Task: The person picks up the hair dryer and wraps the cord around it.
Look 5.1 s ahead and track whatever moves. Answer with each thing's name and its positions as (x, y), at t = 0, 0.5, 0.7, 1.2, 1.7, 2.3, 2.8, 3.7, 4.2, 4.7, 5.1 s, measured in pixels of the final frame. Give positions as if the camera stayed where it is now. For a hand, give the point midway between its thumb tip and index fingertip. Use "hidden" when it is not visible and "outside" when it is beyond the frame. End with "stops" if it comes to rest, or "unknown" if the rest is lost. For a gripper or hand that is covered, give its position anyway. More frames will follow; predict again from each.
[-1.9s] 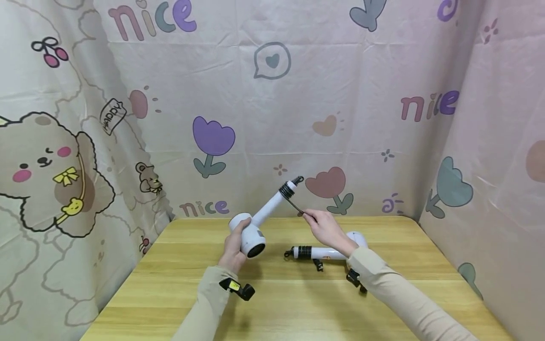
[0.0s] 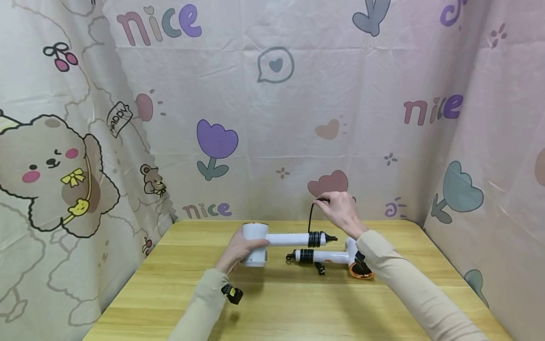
white hair dryer with black cord: (276, 240) (271, 235) (269, 229) (263, 220) (259, 216) (258, 218) (262, 220) (275, 233) (277, 236) (277, 238) (269, 228)
left hand: (255, 237) (248, 231) (246, 227) (239, 221) (235, 222) (238, 225) (244, 227) (258, 236) (258, 233) (257, 234) (247, 226)
right hand: (310, 202) (305, 211) (304, 212) (303, 217) (304, 224) (306, 228) (317, 233) (332, 212) (327, 200) (319, 204) (311, 210)

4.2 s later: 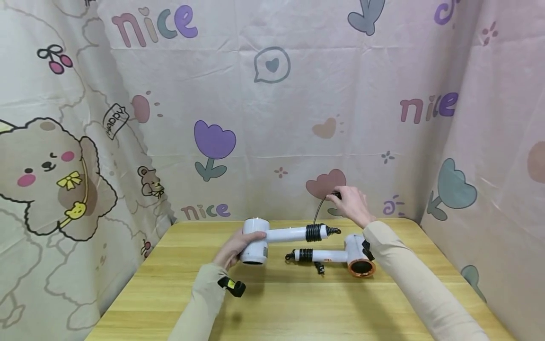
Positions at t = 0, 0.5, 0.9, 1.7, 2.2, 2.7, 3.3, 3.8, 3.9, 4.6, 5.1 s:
white hair dryer with black cord: (276, 236) (276, 238) (267, 228) (260, 214) (269, 218) (269, 239) (262, 253) (250, 258) (247, 258) (241, 263) (237, 270)
left hand: (257, 233) (256, 234) (245, 227) (240, 220) (250, 223) (250, 237) (241, 245) (228, 248) (226, 247) (216, 252) (211, 259)
right hand: (325, 199) (317, 203) (309, 209) (301, 218) (312, 228) (309, 233) (290, 246) (276, 252) (274, 253) (264, 257) (257, 261)

